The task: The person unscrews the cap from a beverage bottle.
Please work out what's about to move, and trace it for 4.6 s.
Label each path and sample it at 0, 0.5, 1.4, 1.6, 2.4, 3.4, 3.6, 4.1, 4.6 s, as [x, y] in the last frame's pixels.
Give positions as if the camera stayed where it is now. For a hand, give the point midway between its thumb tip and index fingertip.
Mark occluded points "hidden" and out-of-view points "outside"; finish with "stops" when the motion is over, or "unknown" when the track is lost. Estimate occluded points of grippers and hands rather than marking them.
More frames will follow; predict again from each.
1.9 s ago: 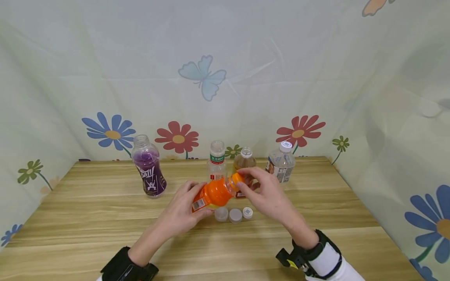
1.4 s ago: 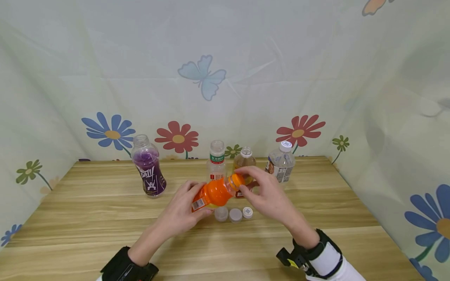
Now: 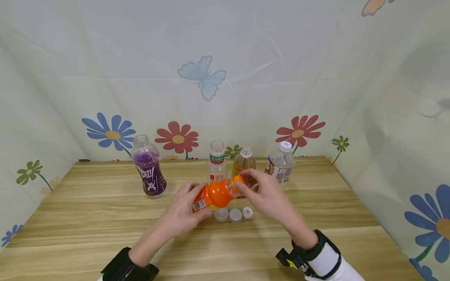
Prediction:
orange drink bottle: [211, 195] [211, 196] [211, 195] [210, 194] [207, 187] [196, 180] [194, 179] [188, 178] [183, 177]
orange bottle cap: [238, 182] [239, 183] [241, 183] [242, 183] [250, 185] [255, 204] [255, 206] stops
left hand: [215, 197] [214, 197] [213, 196] [212, 195] [209, 188] [201, 183] [199, 181] [193, 179] [188, 180]
right hand: [239, 180] [239, 183] [242, 184] [243, 183] [250, 186] [256, 203] [257, 205] [258, 206] [258, 209]

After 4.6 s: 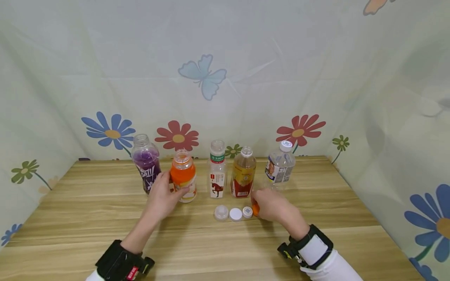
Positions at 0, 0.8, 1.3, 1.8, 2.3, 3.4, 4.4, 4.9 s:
left hand: [188, 179] [185, 174] [182, 172] [182, 170] [184, 170] [182, 170] [184, 169] [187, 169]
right hand: [258, 208] [257, 209] [252, 191] [264, 164] [278, 153] [280, 153] [281, 150] [277, 151]

